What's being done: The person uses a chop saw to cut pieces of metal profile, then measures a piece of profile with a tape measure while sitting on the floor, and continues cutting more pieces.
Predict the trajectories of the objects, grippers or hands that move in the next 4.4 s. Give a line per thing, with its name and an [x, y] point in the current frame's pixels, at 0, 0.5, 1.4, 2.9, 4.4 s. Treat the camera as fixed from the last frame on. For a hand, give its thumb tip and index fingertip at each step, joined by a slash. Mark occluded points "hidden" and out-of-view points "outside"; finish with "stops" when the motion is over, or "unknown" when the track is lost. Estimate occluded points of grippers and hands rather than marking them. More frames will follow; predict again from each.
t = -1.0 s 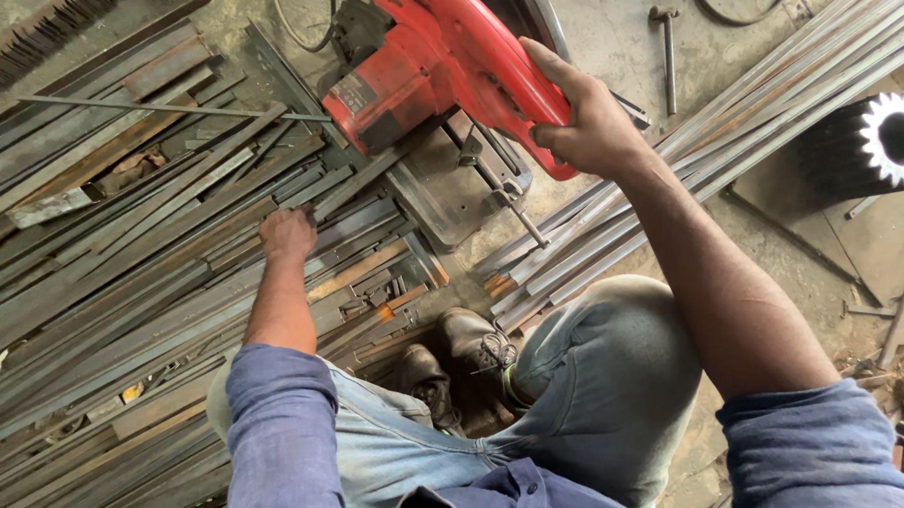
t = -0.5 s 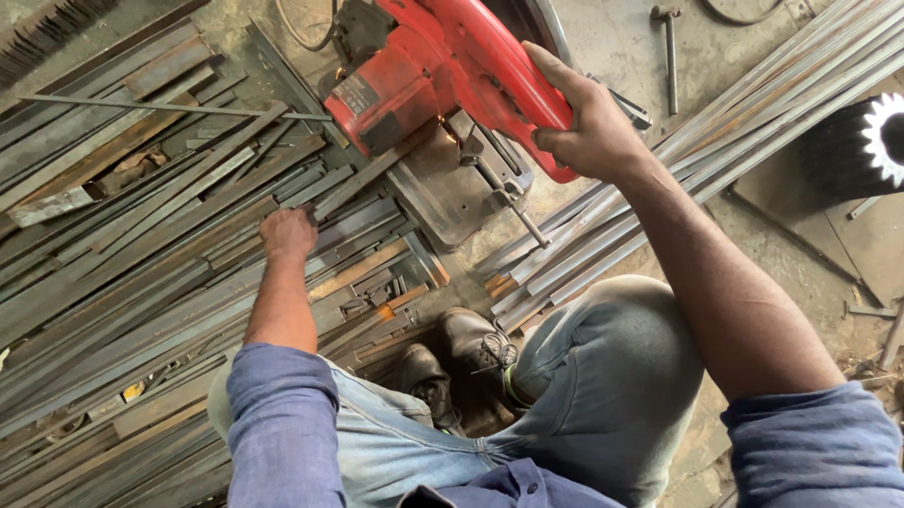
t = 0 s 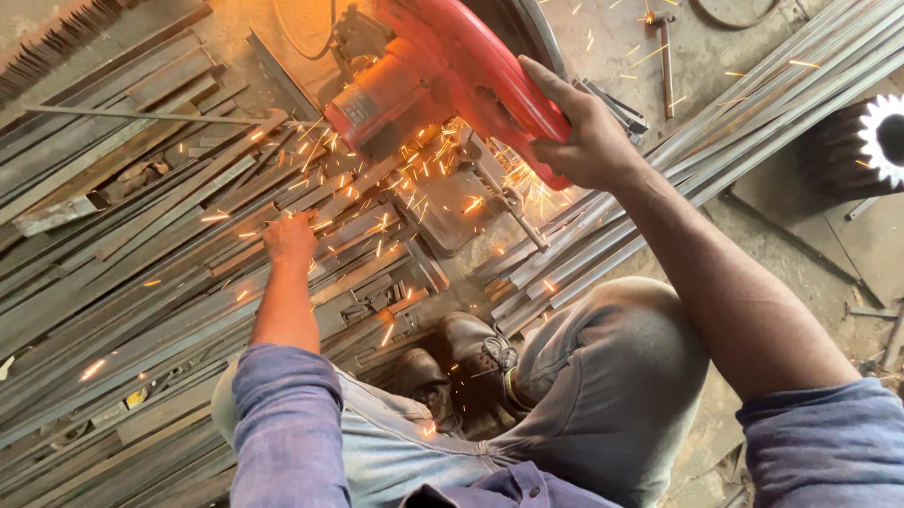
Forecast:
left hand: [300, 227]/[299, 224] [301, 221]/[299, 222] [301, 229]/[299, 226] [300, 226]/[300, 228] [319, 241]/[301, 223]
right hand: [538, 147]/[528, 54] [538, 150]/[526, 56] [532, 106]/[514, 1] [546, 169]/[539, 88] [534, 132]/[535, 44]

